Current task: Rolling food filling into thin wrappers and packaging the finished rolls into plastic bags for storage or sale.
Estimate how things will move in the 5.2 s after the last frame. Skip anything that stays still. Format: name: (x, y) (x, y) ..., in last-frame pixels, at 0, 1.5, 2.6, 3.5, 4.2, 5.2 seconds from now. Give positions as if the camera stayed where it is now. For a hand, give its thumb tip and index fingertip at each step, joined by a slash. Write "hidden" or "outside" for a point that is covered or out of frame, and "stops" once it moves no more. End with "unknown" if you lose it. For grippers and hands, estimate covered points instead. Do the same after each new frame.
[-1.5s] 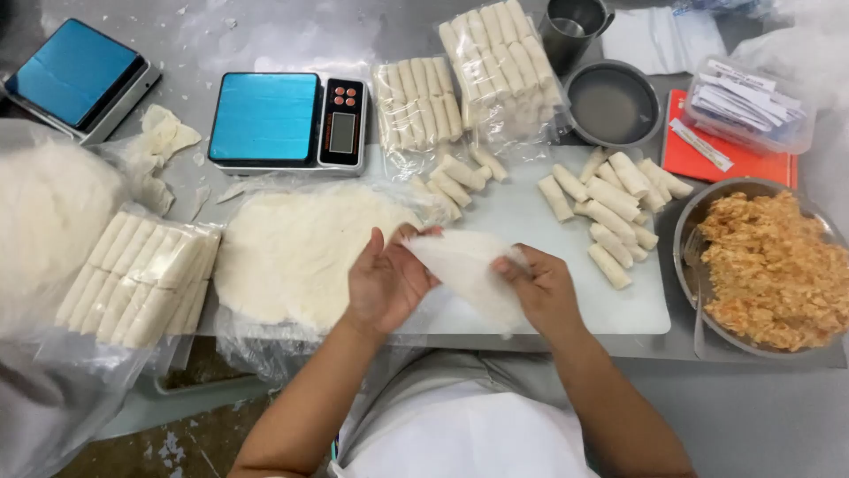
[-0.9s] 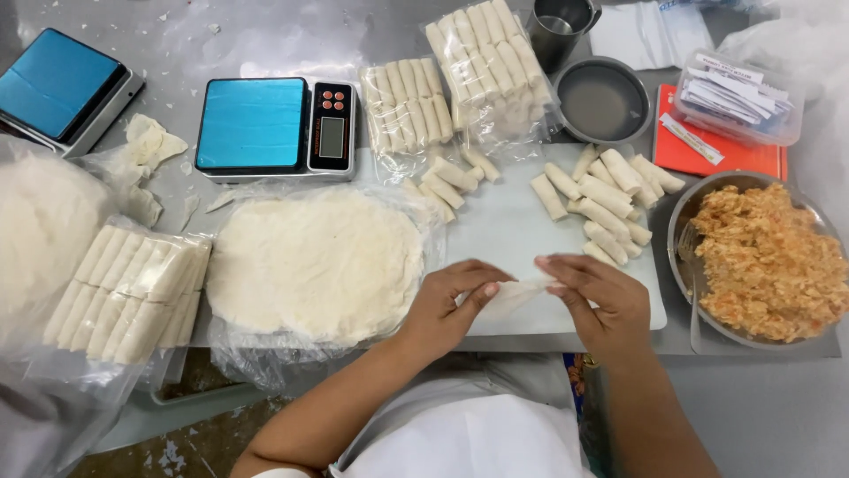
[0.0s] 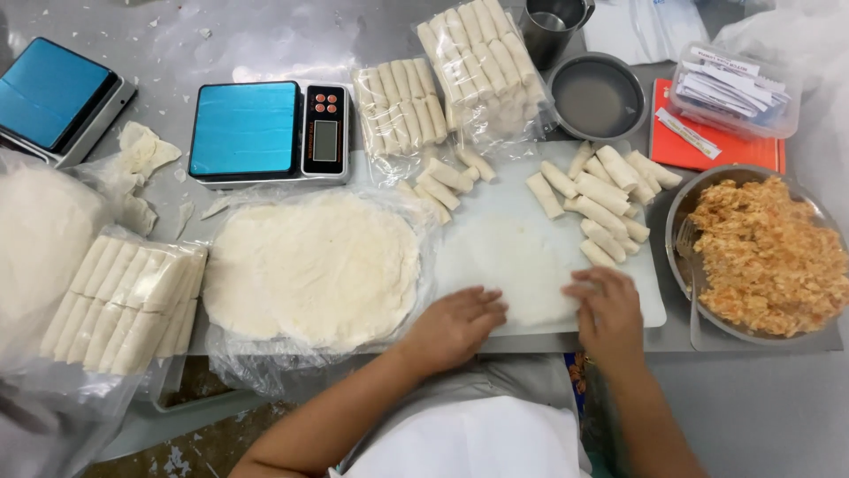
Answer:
metal fork: (692, 279) (715, 291) (698, 283) stops
thin spring roll wrapper: (515, 272) (533, 272) (524, 268) (511, 250) stops
left hand: (491, 324)/(505, 315) (533, 322)/(542, 276) (510, 299)/(529, 293) (511, 312)/(520, 263) (513, 314)/(514, 262) (491, 247)/(501, 242)
right hand: (585, 296)/(566, 291) (742, 348)/(731, 313) (529, 305)/(536, 286) (535, 279)/(529, 271) (507, 263)/(512, 211) (528, 250)/(525, 242)

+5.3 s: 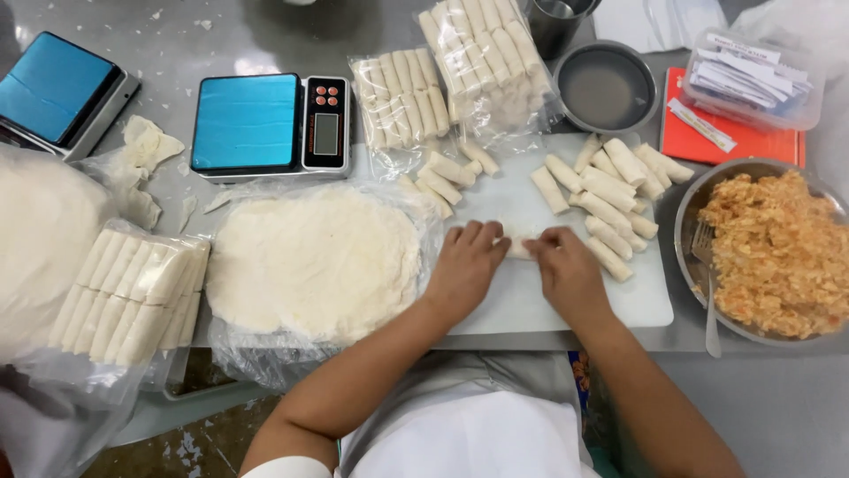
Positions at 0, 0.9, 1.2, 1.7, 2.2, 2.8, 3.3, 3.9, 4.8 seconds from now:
thin spring roll wrapper: (519, 246) (524, 280) (519, 268) (618, 192) (568, 240) stops
thin spring roll wrapper: hidden hidden hidden (312, 262) (317, 272) (326, 235) (208, 250) (478, 278) (513, 277)
left hand: (496, 254)/(507, 246) (495, 289)/(510, 272) (503, 278)/(513, 241) (374, 280)/(371, 281) (292, 250)/(305, 249) (332, 234)/(328, 222) (193, 244)/(179, 226) (475, 287)/(479, 273) (469, 294)/(478, 288)
right hand: (534, 251)/(526, 243) (525, 290)/(523, 270) (509, 290)/(523, 246) (603, 193)/(623, 171) (444, 273)/(445, 246) (384, 318)/(373, 289) (385, 317)/(373, 283) (501, 309)/(514, 234) (586, 325)/(583, 319)

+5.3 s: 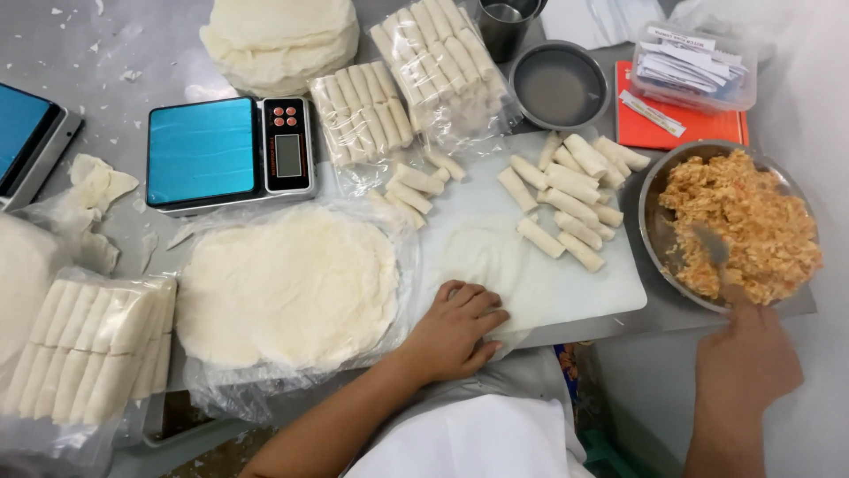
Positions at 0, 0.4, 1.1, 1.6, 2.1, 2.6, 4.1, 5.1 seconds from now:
metal fork: (720, 268) (710, 278) (528, 294) (547, 285) (684, 259) (680, 277) stops
thin spring roll wrapper: (488, 279) (490, 280) (488, 287) (490, 286) (503, 250) (486, 267) stops
left hand: (498, 345)/(505, 320) (500, 345)/(508, 321) (488, 348)/(495, 334) (494, 334)/(496, 327) (478, 224)/(474, 196) (488, 313)/(503, 294) (493, 323)/(497, 282) (496, 326)/(499, 287)
right hand: (744, 339)/(729, 289) (738, 330)/(721, 291) (574, 317)/(550, 313) (595, 315)/(565, 290) (702, 300)/(698, 267) (505, 306)/(502, 289) (468, 216)/(471, 215) (502, 258)/(485, 209)

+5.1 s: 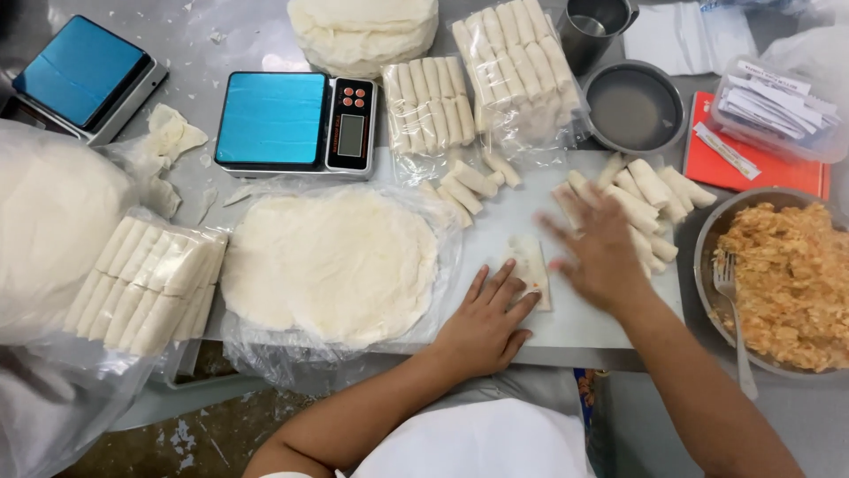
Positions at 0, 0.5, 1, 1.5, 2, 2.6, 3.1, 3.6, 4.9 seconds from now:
thin spring roll wrapper: (528, 272) (527, 269) (525, 270) (523, 260) (525, 263) (633, 204) (644, 194) stops
thin spring roll wrapper: hidden hidden hidden hidden hidden (333, 261) (344, 262) (235, 244) (534, 299)
left hand: (529, 334)/(538, 296) (531, 337)/(541, 292) (505, 279)/(514, 271) (502, 262)/(511, 254) (499, 279)/(514, 249) (393, 290)/(394, 269) (389, 275)/(389, 272) (163, 245)/(163, 243) (467, 290)/(476, 301)
right hand: (548, 268)/(537, 217) (518, 280)/(515, 233) (538, 277)/(538, 263) (540, 259)/(533, 249) (537, 267)/(530, 255) (617, 213)/(631, 187) (405, 299)/(405, 290) (414, 289)/(410, 285) (590, 367)/(589, 350)

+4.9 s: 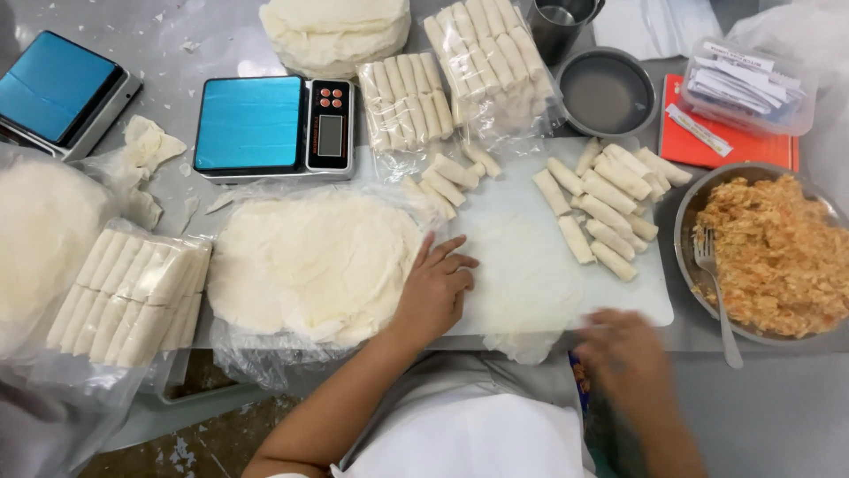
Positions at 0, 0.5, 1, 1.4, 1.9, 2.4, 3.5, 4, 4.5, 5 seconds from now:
metal fork: (718, 292) (766, 310) (760, 324) (700, 303) (738, 295) (748, 331) (699, 282) (720, 288) stops
thin spring roll wrapper: (521, 285) (531, 284) (534, 285) (531, 285) (529, 285) (531, 287) (524, 285) (532, 256) (523, 261) (504, 257)
left hand: (456, 282)/(466, 292) (531, 323)/(525, 252) (531, 315)/(526, 257) (522, 320)/(503, 247) (521, 327)/(498, 244) (521, 326)/(503, 248) (500, 333)/(503, 335) (502, 283)/(535, 257) (508, 296)/(527, 288) (474, 282)/(485, 273)
right hand: (581, 349)/(579, 333) (796, 400)/(785, 341) (812, 393)/(789, 353) (736, 341)/(722, 321) (774, 359)/(747, 317) (794, 390)/(775, 354) (733, 307)/(721, 289) (635, 299)/(666, 281) (543, 292)/(554, 287) (523, 278)/(518, 264)

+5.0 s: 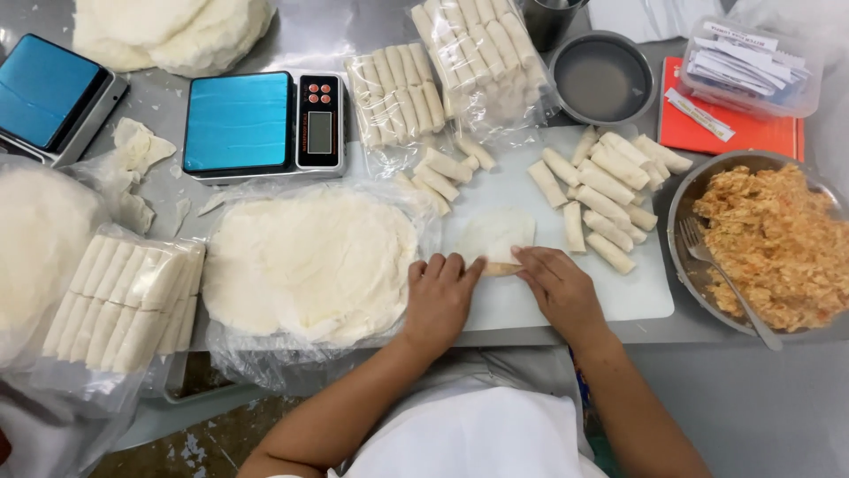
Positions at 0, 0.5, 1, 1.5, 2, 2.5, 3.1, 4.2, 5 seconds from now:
thin spring roll wrapper: (499, 250) (497, 253) (497, 251) (494, 255) (496, 250) (500, 244) (499, 240) (548, 163) (548, 163)
thin spring roll wrapper: hidden hidden hidden hidden hidden hidden (310, 264) (160, 240) (518, 253)
left hand: (469, 276)/(480, 266) (501, 319)/(508, 270) (499, 313)/(505, 271) (500, 318)/(505, 273) (471, 263)/(490, 250) (478, 251)/(490, 241) (485, 255)/(496, 217) (82, 275)/(114, 252) (445, 258)/(468, 253)
right hand: (519, 270)/(513, 256) (560, 197)/(556, 198) (507, 266)/(503, 218) (491, 258)/(491, 209) (517, 267)/(511, 261) (517, 255)/(510, 242) (492, 262)/(499, 229) (395, 282)/(388, 276) (548, 315)/(527, 286)

